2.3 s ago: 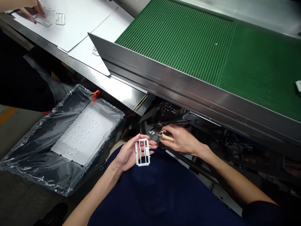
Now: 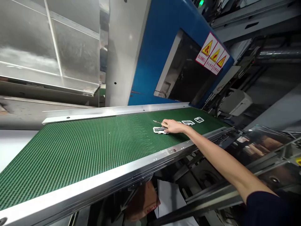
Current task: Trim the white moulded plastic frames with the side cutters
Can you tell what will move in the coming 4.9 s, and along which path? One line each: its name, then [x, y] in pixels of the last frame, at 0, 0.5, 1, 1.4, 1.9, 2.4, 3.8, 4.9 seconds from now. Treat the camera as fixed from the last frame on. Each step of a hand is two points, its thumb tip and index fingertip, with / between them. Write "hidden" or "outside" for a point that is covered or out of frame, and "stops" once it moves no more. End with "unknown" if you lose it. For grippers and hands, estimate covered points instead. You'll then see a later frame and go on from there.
side cutters with beige handles: [159, 123] [160, 125] [160, 127] outside outside outside outside outside
white moulded plastic frame: [160, 131] [159, 131] [152, 136] outside outside outside outside outside
right hand: [165, 131]/[164, 127] [161, 137]/[165, 131] [156, 143]/[159, 136] outside outside outside outside outside

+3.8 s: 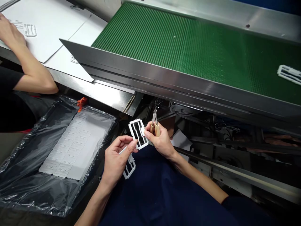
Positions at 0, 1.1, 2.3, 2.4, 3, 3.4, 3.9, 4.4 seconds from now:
side cutters with beige handles: [155, 124] [150, 130] [149, 143] [149, 143] [149, 142] [159, 134] [153, 135] [153, 136]
white moulded plastic frame: [129, 166] [106, 146] hidden hidden hidden [118, 162] [127, 152] [127, 152]
white moulded plastic frame: [138, 134] [136, 141] [135, 159] [135, 159] [137, 161] [137, 155] [130, 148] [131, 148]
left hand: [135, 141]/[133, 140] [132, 129]/[131, 133] [133, 145]/[132, 150] [133, 144]/[132, 150] [138, 145]/[134, 150] [140, 147]/[141, 142] [129, 132]/[140, 136] [133, 133]/[141, 136]
right hand: [145, 132]/[148, 131] [143, 138]/[145, 137] [157, 145]/[156, 142] [157, 145]/[156, 142] [158, 141]/[162, 141] [162, 137]/[168, 139] [158, 137]/[155, 133] [156, 137]/[156, 136]

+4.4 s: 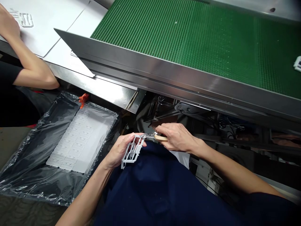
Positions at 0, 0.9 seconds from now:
side cutters with beige handles: [156, 136] [119, 100]
white moulded plastic frame: [130, 153] [118, 155]
white moulded plastic frame: [134, 148] [118, 153]
left hand: [136, 134]/[144, 136] [118, 137]/[120, 140]
right hand: [160, 137]/[160, 136] [117, 103]/[122, 98]

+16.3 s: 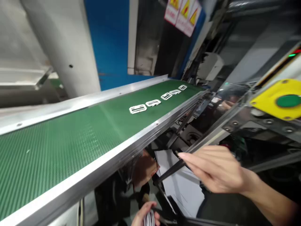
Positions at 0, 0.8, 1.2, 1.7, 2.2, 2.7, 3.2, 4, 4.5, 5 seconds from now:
white moulded plastic frame: [138, 109] [135, 111] [105, 162] outside outside outside outside outside outside outside
right hand: [193, 170]/[183, 159] [132, 114]/[134, 109] [98, 157]/[99, 152] outside unknown

